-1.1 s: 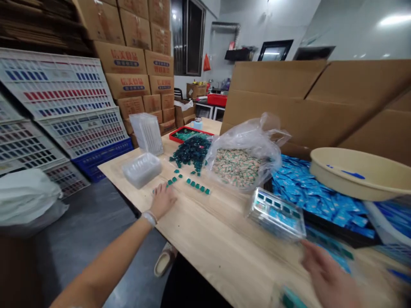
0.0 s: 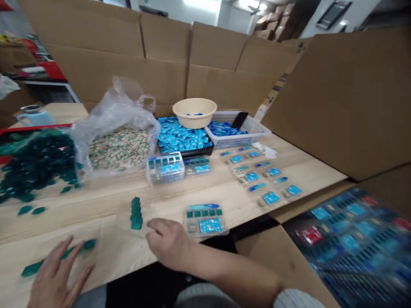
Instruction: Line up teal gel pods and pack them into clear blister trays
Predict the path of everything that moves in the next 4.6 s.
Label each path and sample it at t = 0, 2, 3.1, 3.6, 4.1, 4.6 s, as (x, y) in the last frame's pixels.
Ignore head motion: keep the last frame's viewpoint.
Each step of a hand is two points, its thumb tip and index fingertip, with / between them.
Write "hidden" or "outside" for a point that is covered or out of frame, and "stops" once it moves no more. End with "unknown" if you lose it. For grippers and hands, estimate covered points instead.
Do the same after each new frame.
clear blister tray with a row of teal pods: (136, 214) (251, 188) (251, 188) (251, 188) (251, 188) hidden
clear blister tray with a row of teal pods: hidden (66, 261) (258, 170) (245, 168) (252, 163) (248, 185)
blister pack with blue sachet: (249, 176) (249, 176) (249, 176) (249, 176) (253, 172) (251, 196)
right hand: (151, 244)/(146, 248) (227, 186)/(222, 181) (276, 164)/(269, 165) (258, 168)/(257, 170) unknown

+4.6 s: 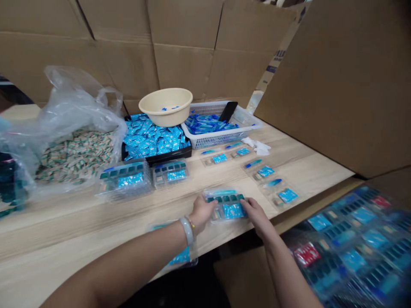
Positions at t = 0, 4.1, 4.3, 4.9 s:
right hand: (241, 199)/(241, 204) (76, 288)/(84, 273) (76, 291)/(80, 278) outside

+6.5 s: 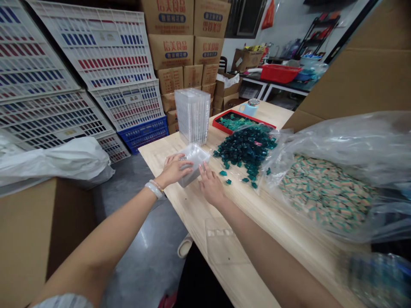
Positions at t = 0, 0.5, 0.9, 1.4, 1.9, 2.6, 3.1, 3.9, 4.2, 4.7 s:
short stack of clear blister trays: (193, 164) (192, 165) (190, 172) (189, 172) (186, 170) (186, 172) (186, 171) (192, 167) (190, 167) (193, 163)
empty clear blister tray: (227, 241) (227, 241) (227, 241) (227, 241) (227, 241) (227, 241) (227, 241) (227, 241) (227, 241) (229, 231)
empty clear blister tray: hidden hidden hidden hidden (234, 145) (286, 254) (286, 254) (286, 254) (286, 254) hidden
empty clear blister tray: hidden hidden hidden hidden hidden hidden (188, 149) (263, 218) hidden hidden
left hand: (192, 170)/(192, 165) (191, 172)/(191, 174) (190, 179)/(195, 159) (190, 180)/(195, 160) (179, 149)/(181, 136) (192, 177)/(197, 158) (186, 160)/(182, 137) (200, 170)/(198, 159) (197, 168)/(198, 159) unknown
right hand: (202, 182)/(199, 166) (198, 170)/(198, 171) (194, 177)/(198, 173) (196, 176)/(198, 174) (239, 177)/(238, 176) (199, 171)/(201, 173) (205, 165)/(203, 164) (245, 211)/(246, 215) (206, 166)/(204, 165) (235, 243)/(232, 228)

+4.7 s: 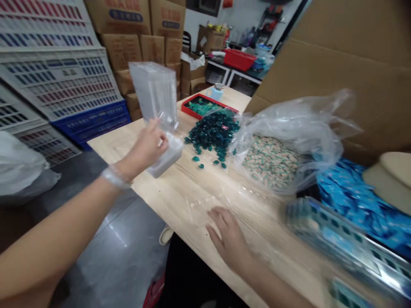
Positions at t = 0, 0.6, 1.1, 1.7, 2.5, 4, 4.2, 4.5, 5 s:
empty clear blister tray: (207, 212) (284, 269) outside outside (275, 255) hidden hidden hidden hidden
right hand: (213, 221)/(209, 209) (289, 305)/outside outside outside (302, 230)/(297, 231) (230, 149)/(227, 143) (230, 135)/(226, 133) (233, 136)/(228, 136) (225, 143)/(222, 139)

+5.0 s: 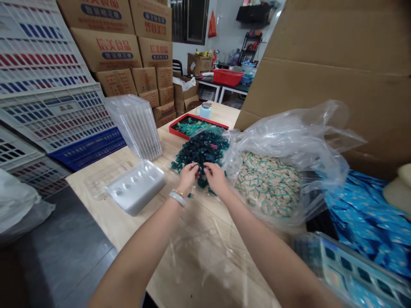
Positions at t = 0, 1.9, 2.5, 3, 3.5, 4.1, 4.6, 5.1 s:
teal gel pod: hidden (271, 283) outside hidden (262, 236) (230, 224) (230, 222) (230, 220)
left hand: (199, 167)/(200, 164) (273, 291)/(276, 271) unknown
right hand: (208, 169)/(204, 164) (308, 300)/(293, 287) unknown

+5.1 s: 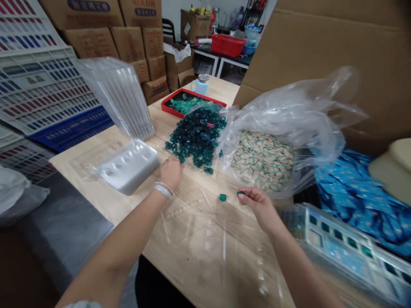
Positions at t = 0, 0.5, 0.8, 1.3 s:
teal gel pod: (240, 194) (247, 207) (255, 214) (249, 219)
left hand: (181, 165)/(176, 163) (246, 202)/(247, 202) (253, 214)/(253, 210) (252, 219)/(250, 220)
right hand: (238, 194)/(238, 190) (251, 205)/(246, 204) (258, 208)/(254, 213) (257, 220)/(254, 223)

